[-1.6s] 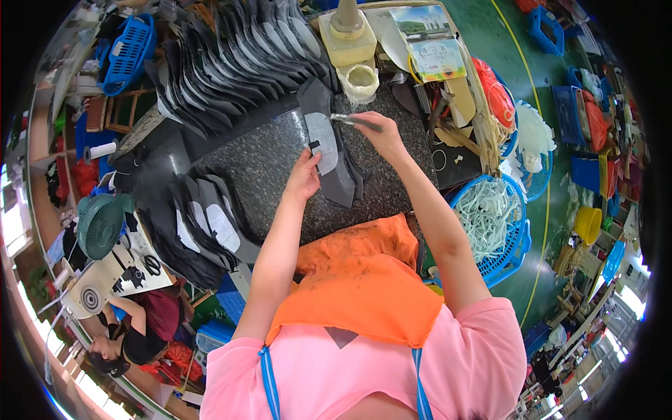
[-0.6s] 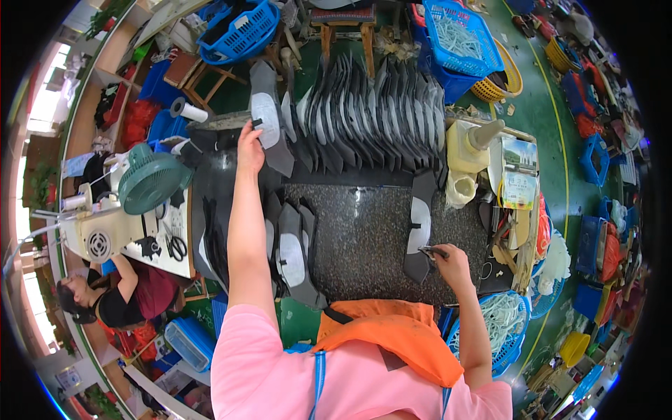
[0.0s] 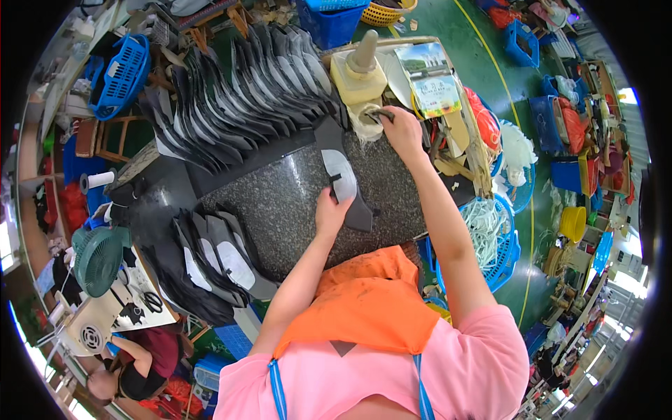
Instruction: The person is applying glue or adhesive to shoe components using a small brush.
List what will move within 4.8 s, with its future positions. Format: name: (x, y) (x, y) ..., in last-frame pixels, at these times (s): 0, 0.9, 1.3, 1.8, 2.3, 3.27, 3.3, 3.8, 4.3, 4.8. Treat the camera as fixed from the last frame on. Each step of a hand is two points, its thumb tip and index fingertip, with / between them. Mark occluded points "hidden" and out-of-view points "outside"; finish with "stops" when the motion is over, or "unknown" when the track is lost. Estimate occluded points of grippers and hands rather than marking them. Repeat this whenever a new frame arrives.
small glue brush: (378, 114) (385, 193) (392, 219) (380, 219) (336, 152) (380, 113) (383, 112) (388, 108) (381, 113) (381, 113)
dark shoe piece with white patch: (339, 174) (330, 189) (332, 192) (332, 190) (337, 191) (163, 167) (163, 161) (177, 127) (177, 127) hidden
dark shoe piece with white patch: (235, 264) (235, 264) (235, 264) (235, 264) (235, 264) (235, 264) (235, 264) (235, 264) (248, 244) (341, 180)
dark shoe piece with white patch: hidden hidden hidden hidden hidden hidden hidden hidden (208, 275) (321, 220)
left hand: (347, 198)/(336, 189) (328, 203)/(337, 202) (338, 223)/(338, 204) (335, 219)/(337, 202) (335, 204)/(340, 198) (176, 183)/(165, 170) (168, 177)/(158, 164) (175, 154)/(164, 151) (257, 253)/(248, 253) (339, 189)/(328, 183)
right hand: (382, 116)/(383, 111) (379, 197)/(375, 196) (384, 216)/(377, 210) (376, 217)/(370, 213) (337, 153)/(334, 147) (391, 111)/(391, 108) (393, 110)/(392, 108) (399, 107)/(409, 109) (271, 262)/(278, 237) (358, 199)/(368, 183)

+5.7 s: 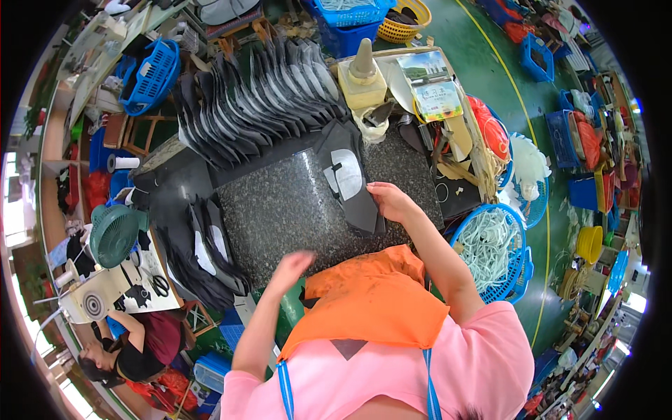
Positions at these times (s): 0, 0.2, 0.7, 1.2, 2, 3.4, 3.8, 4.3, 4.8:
small glue brush: (379, 113) (379, 113) (379, 121) (346, 157) (351, 198) (366, 170) (392, 208) (346, 147) (374, 125)
dark shoe piece with white patch: (349, 175) (346, 170) (313, 172) (340, 199) (340, 197) (344, 192) (343, 194) (347, 194) (199, 175)
left hand: (310, 258)/(314, 256) (341, 181)/(352, 185) (317, 196)/(315, 185) (343, 210)/(346, 204) (340, 213)/(346, 208) (347, 212)/(337, 208) (342, 207)/(336, 204) (350, 202)/(350, 203) (214, 193)/(202, 181)
right hand: (369, 186)/(366, 186) (363, 189)/(362, 190) (375, 122)/(386, 112) (353, 160)/(346, 153) (361, 208)/(355, 204) (369, 178)/(363, 171) (391, 212)/(385, 208) (353, 148)/(349, 147) (390, 124)/(389, 118)

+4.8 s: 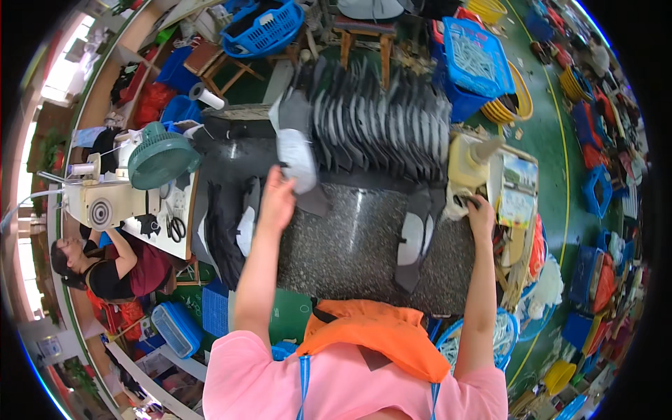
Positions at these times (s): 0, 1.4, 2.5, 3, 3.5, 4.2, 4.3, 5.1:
small glue brush: (465, 201) (437, 274) (467, 202) (470, 196) (464, 192) (470, 197) stops
dark shoe piece with white patch: (296, 160) (279, 115) hidden hidden hidden hidden hidden hidden
dark shoe piece with white patch: (412, 238) (402, 233) (248, 122) (259, 114) hidden hidden hidden hidden
dark shoe piece with white patch: (428, 233) (428, 233) (428, 233) (428, 233) (401, 229) (404, 236) stops
dark shoe piece with white patch: hidden hidden hidden hidden hidden (256, 225) (260, 224) (342, 231)
stack of dark shoe pieces: (218, 233) (218, 233) (218, 233) (218, 233) (218, 233) (226, 227) (231, 226) (286, 236)
stack of dark shoe pieces: (249, 226) (249, 226) (249, 226) (249, 226) (249, 226) (271, 227) (274, 224) (326, 240)
left hand: (293, 181)/(286, 162) (392, 244)/(391, 242) (243, 136)/(241, 121) (401, 245)/(397, 232) (402, 236)/(402, 225) (242, 242)/(213, 233) (252, 247)/(220, 236) (319, 270)/(290, 244)
right hand: (470, 202)/(472, 196) (428, 271)/(427, 264) (471, 206)/(473, 201) (469, 201)/(472, 195) (460, 192)/(466, 187) (275, 265)/(288, 244) (268, 261)/(284, 239) (354, 262)/(366, 245)

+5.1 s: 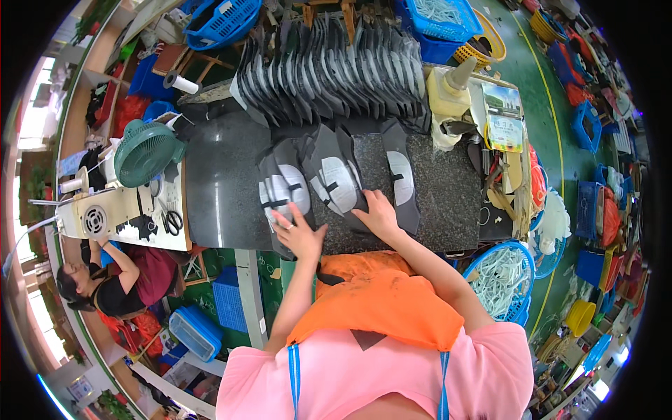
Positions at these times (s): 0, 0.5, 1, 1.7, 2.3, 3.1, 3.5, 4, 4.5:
small glue brush: (459, 127) (459, 127) (459, 127) (459, 127) (423, 161) (422, 215) (394, 140) (455, 130) (458, 138)
dark shoe piece with white patch: (338, 183) (344, 177) (388, 176) (384, 172) (381, 190) (380, 188) (382, 188) (232, 104) (236, 96)
stack of dark shoe pieces: (323, 191) (342, 190) stops
left hand: (322, 227)/(288, 204) (342, 198)/(337, 196) (385, 199)/(371, 183) (376, 169)/(386, 175) (385, 199)/(385, 194) (380, 198)/(385, 196) (380, 199)/(385, 195) (230, 122)/(221, 111) (242, 121)/(239, 118)
right hand: (356, 212)/(365, 194) (362, 201)/(364, 189) (407, 204)/(416, 191) (405, 193)/(409, 193) (425, 159)/(422, 159) (421, 216)/(417, 210) (404, 146)/(401, 141) (462, 133)/(463, 129) (467, 144)/(467, 136)

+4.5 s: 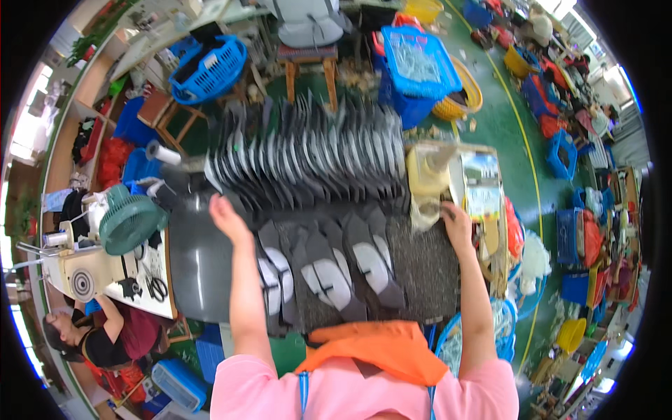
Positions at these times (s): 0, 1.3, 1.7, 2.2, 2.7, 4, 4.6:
small glue brush: (436, 209) (389, 260) (418, 203) (429, 203) (429, 203) (425, 202) (399, 278)
dark shoe piece with white patch: (372, 266) (366, 260) (364, 258) (361, 252) (200, 179) (220, 165) hidden
dark shoe piece with white patch: (384, 255) (384, 255) (384, 255) (384, 255) (371, 260) (372, 261) (365, 260)
left hand: (220, 199)/(217, 194) (368, 271)/(361, 273) (360, 264)/(363, 264) (355, 255)/(362, 251) (208, 202)/(195, 182) (371, 262)/(369, 252) (360, 267)/(360, 265)
right hand: (444, 213)/(445, 204) (391, 262)/(387, 256) (421, 208)/(419, 202) (413, 250)/(414, 253) (400, 287)/(399, 276) (424, 205)/(428, 195) (402, 282)/(396, 277)

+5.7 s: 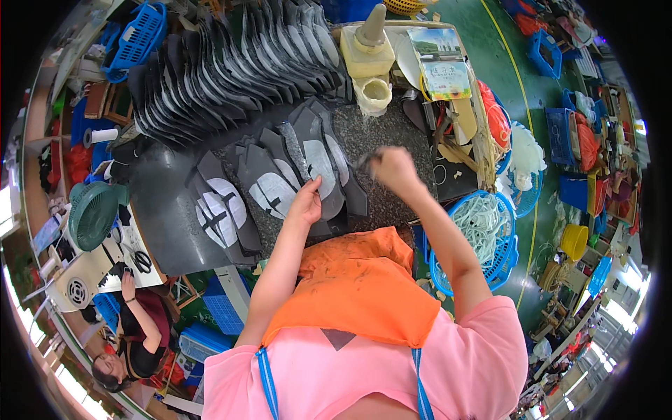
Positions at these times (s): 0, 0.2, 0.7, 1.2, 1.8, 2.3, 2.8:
small glue brush: (368, 160) (379, 94) (370, 185) (330, 131) (377, 86) (395, 88) (395, 88)
dark shoe piece with white patch: (338, 160) (338, 160) (338, 160) (338, 160) (341, 168) (166, 148) (145, 134)
dark shoe piece with white patch: (318, 168) (319, 166) (313, 166) (282, 141) (325, 165) (163, 156) (147, 137)
left hand: (317, 175)/(325, 172) (315, 174)/(323, 172) (307, 170)/(312, 166) (283, 159)/(280, 138) (330, 166)/(328, 160) (162, 169)/(155, 151) (138, 143)/(139, 132)
right hand: (376, 159)/(378, 158) (390, 99)/(386, 90) (374, 189)/(370, 183) (337, 132)/(334, 128) (375, 88)/(388, 80) (411, 125)/(417, 135) (372, 173)/(381, 174)

